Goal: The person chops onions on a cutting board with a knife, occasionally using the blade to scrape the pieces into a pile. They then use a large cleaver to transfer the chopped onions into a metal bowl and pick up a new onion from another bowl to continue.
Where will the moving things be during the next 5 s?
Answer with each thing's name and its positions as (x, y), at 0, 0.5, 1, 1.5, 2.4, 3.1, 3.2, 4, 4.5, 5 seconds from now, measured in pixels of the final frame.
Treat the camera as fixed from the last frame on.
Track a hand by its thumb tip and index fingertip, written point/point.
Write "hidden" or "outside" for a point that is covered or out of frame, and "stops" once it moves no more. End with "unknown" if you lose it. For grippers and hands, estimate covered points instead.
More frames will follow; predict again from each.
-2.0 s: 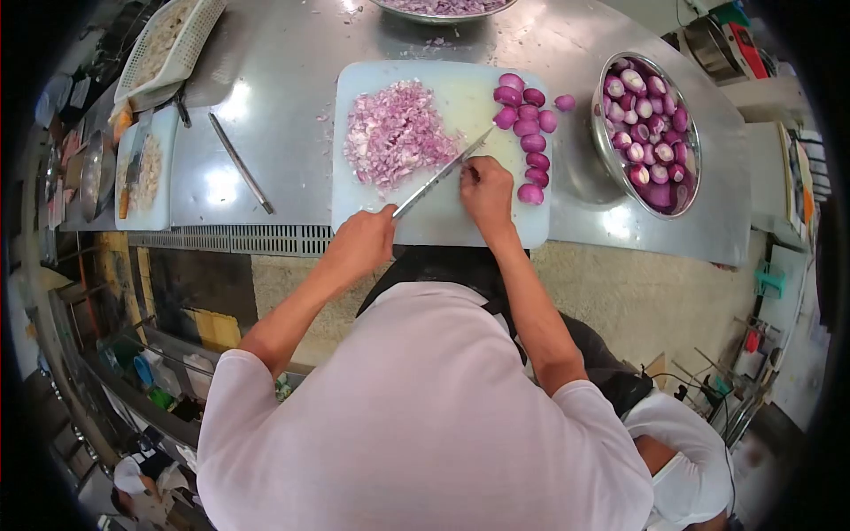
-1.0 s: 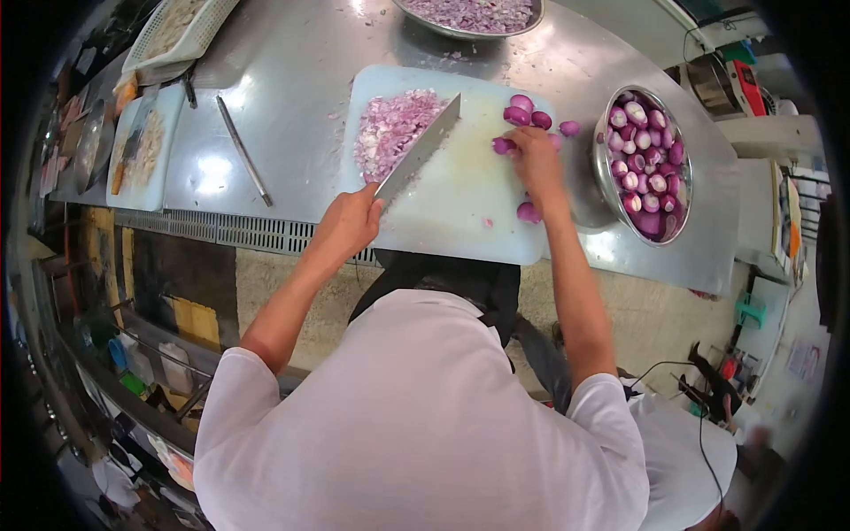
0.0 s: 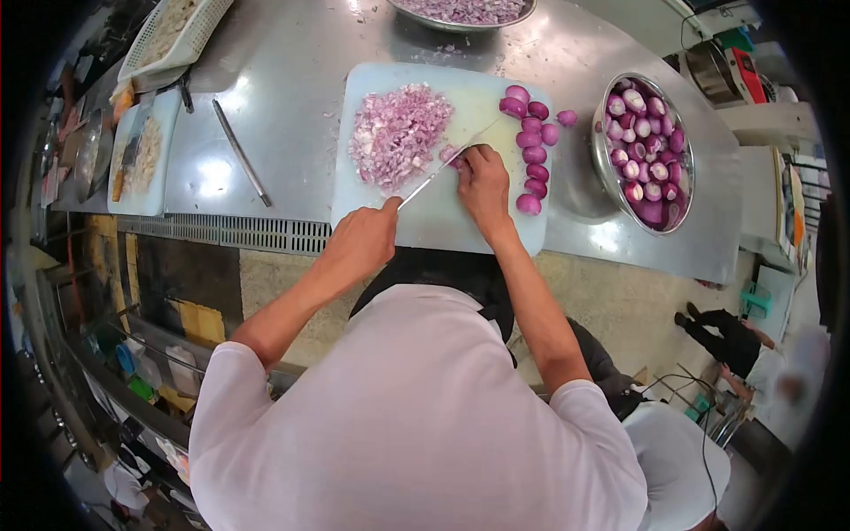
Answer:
steel cleaver: (446, 163) (453, 166) (453, 167) (453, 167) (440, 156) (452, 172) (456, 174) (478, 211) (462, 188) (444, 149)
peeled red onion half: (529, 204) (529, 204) (529, 204) (529, 204) (529, 204) (529, 204) (529, 204) (529, 204) (502, 200) (450, 160)
left hand: (388, 223)/(392, 210) (390, 220)/(392, 207) (389, 216)/(392, 205) (389, 219)/(393, 209) (384, 207)/(385, 200) (404, 218)/(400, 213) (408, 222)/(403, 217) (418, 247)/(419, 235) (411, 231)/(406, 227) (401, 200)/(399, 196)
right hand: (465, 159)/(464, 153) (468, 164)/(467, 157) (469, 166)/(467, 159) (470, 168)/(470, 163) (469, 167)/(467, 159) (474, 168)/(473, 162) (475, 170)/(474, 164) (550, 211)/(552, 197) (507, 207)/(513, 193) (458, 159)/(456, 150)

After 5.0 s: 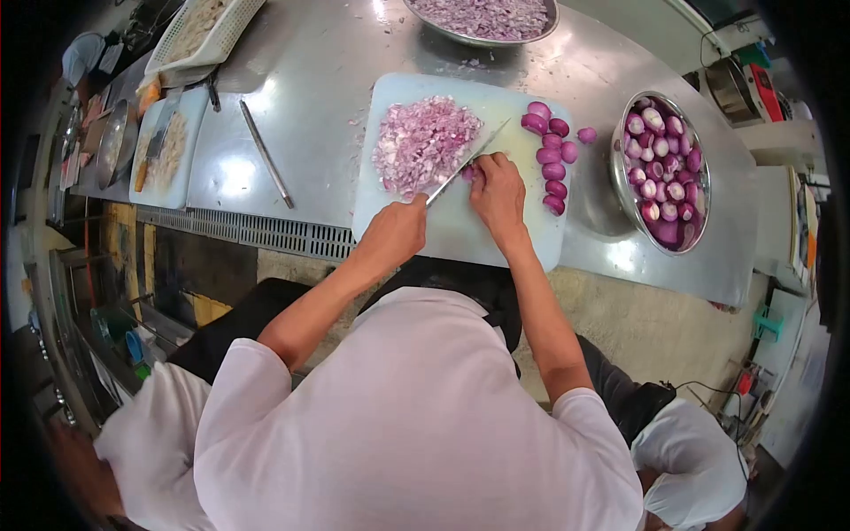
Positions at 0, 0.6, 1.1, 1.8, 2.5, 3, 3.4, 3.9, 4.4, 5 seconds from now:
steel cleaver: (466, 162) (470, 168) (472, 179) (477, 181) (467, 169) (471, 171) (479, 172) (466, 168) (470, 186) (477, 187)
peeled red onion half: (471, 173) (474, 174) (480, 177) (483, 181) (479, 175) (481, 175) (485, 174) (480, 171) (482, 184) (488, 188)
left hand: (422, 210)/(420, 206) (418, 223)/(418, 218) (418, 227)/(418, 220) (416, 229)/(418, 221) (408, 220)/(408, 216) (417, 220)/(414, 217) (427, 225)/(423, 219) (416, 219)/(414, 212) (413, 233)/(415, 223) (418, 240)/(420, 230)
right hand: (479, 172)/(477, 163) (484, 174)/(482, 166) (486, 179)/(484, 168) (487, 182)/(487, 175) (488, 184)/(485, 172) (487, 178)/(485, 170) (488, 177)/(487, 173) (490, 177)/(489, 169) (486, 183)/(486, 176) (493, 189)/(494, 185)

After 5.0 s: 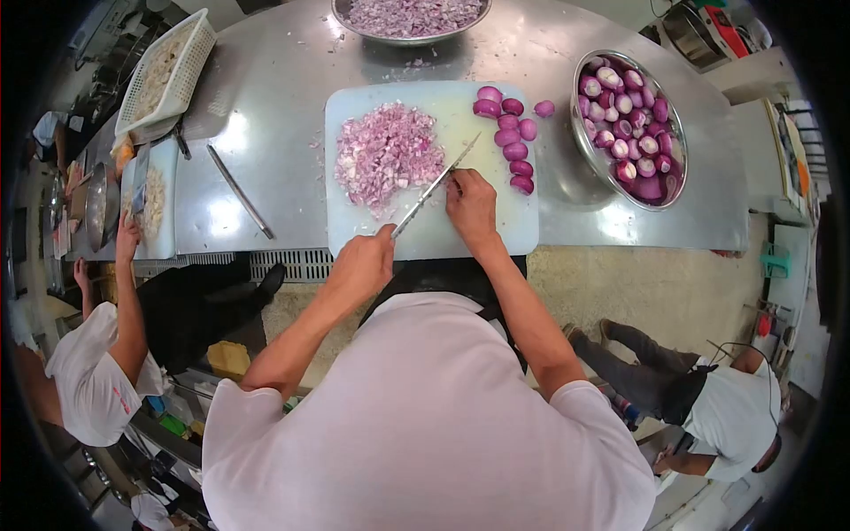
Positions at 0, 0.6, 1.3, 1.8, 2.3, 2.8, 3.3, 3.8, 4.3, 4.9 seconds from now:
steel cleaver: (437, 183) (458, 213) (434, 176) (437, 180) (443, 184) (444, 187) (433, 174) (444, 169) (445, 164) (458, 161)
peeled red onion half: (522, 185) (521, 181) (442, 177) (442, 176) (448, 178) (450, 182) (443, 177) (446, 178) (442, 178) (450, 182)
left hand: (390, 245)/(390, 236) (409, 253)/(405, 248) (390, 231)/(390, 219) (388, 235)/(389, 222) (395, 236)/(396, 227) (395, 234)/(398, 223) (385, 226)/(386, 216) (398, 221)/(396, 216) (398, 222)/(400, 216) (422, 216)/(418, 214)
right hand: (456, 181)/(455, 178) (525, 180)/(527, 171) (451, 175)/(447, 171) (454, 181)/(451, 174) (457, 184)/(456, 179) (459, 186)/(458, 183) (454, 179)/(450, 173) (456, 181)/(451, 173) (451, 181)/(447, 176) (460, 184)/(457, 183)

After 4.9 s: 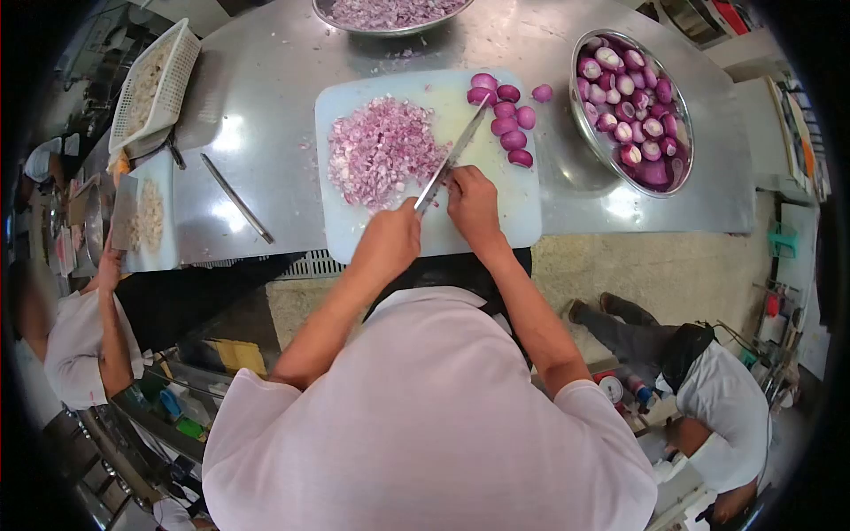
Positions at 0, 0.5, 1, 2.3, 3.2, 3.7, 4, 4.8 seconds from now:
steel cleaver: (453, 155) (464, 174) (413, 158) (437, 175) (425, 169) (432, 170) (437, 173) (435, 177)
peeled red onion half: (521, 158) (521, 158) (461, 168) (446, 169) (448, 171) (445, 166) (449, 166) (450, 172)
left hand: (418, 215)/(414, 212) (425, 226)/(423, 222) (378, 223)/(374, 217) (385, 239)/(389, 224) (381, 233)/(385, 217) (389, 229)/(390, 213) (395, 230)/(395, 217) (397, 232)/(397, 221)
right hand: (456, 178)/(454, 177) (506, 171)/(504, 163) (469, 171)/(469, 160) (457, 175)/(457, 170) (459, 175)/(456, 170) (457, 166)/(453, 161) (457, 168)/(453, 164) (457, 172)/(455, 171)

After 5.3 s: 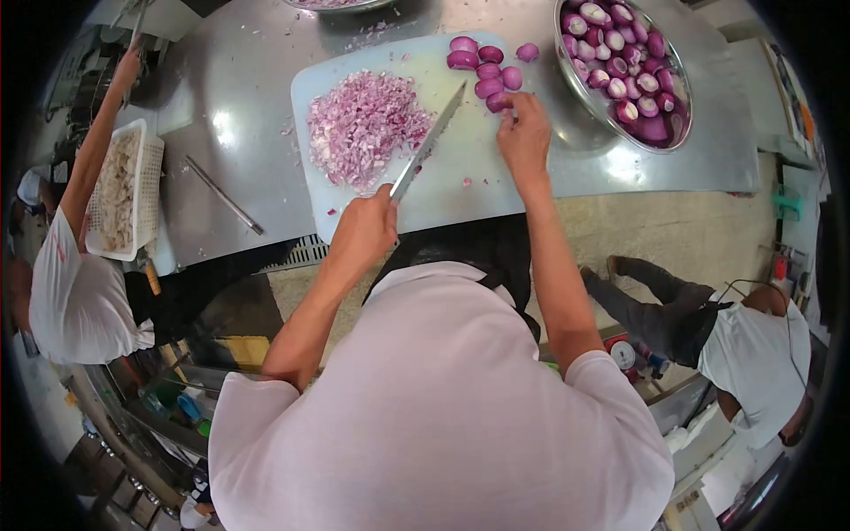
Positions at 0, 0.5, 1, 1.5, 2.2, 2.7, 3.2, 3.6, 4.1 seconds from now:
steel cleaver: (429, 141) (404, 130) (428, 146) (430, 151) (433, 153) (431, 151) stops
peeled red onion half: (499, 102) (439, 139) (442, 140) (444, 142) (448, 144) (449, 143) (443, 141) stops
left hand: (395, 203)/(392, 196) (368, 199)/(365, 196) (382, 212)/(381, 191) (386, 211)/(388, 194) (389, 215)/(392, 200) (380, 210)/(384, 194) (381, 213)/(383, 194) (388, 216)/(389, 199) (381, 215)/(383, 199)
right hand: (508, 107)/(506, 98) (451, 140)/(449, 131) (453, 139)/(448, 131) (453, 140)/(452, 137) (457, 142)/(455, 137) (456, 147)/(454, 141) (455, 139)/(450, 134) (456, 142)/(450, 135) (451, 148)/(448, 143)

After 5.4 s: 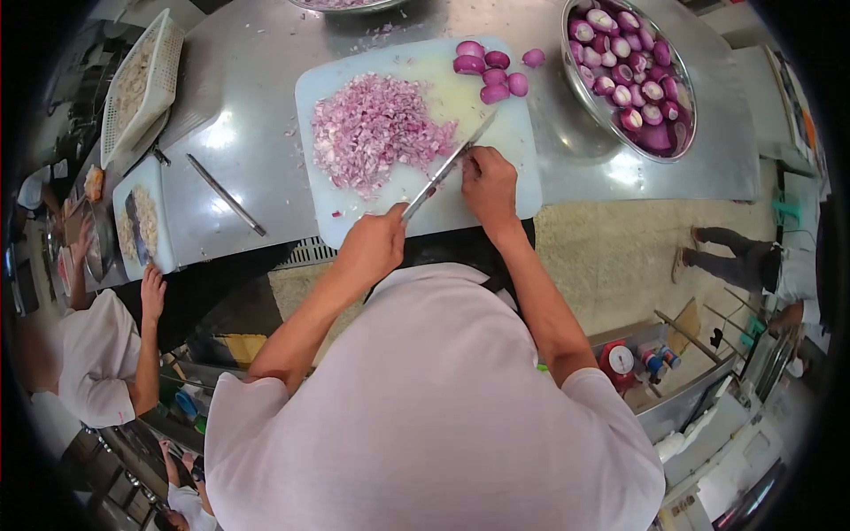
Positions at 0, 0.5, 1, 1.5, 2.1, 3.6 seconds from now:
steel cleaver: (449, 166) (469, 183) (438, 184) (426, 145) (431, 149) (429, 152)
peeled red onion half: (494, 93) (494, 93) (490, 97) (440, 143) (443, 147) (449, 148)
left hand: (401, 224)/(406, 207) (411, 232)/(415, 217) (390, 227)/(386, 223) (379, 207)/(380, 198) (377, 219)/(380, 206) (375, 213)/(378, 196)
right hand: (472, 156)/(470, 153) (532, 133)/(531, 126) (497, 93)/(490, 82) (452, 142)/(446, 135) (454, 147)/(450, 139) (461, 151)/(457, 142)

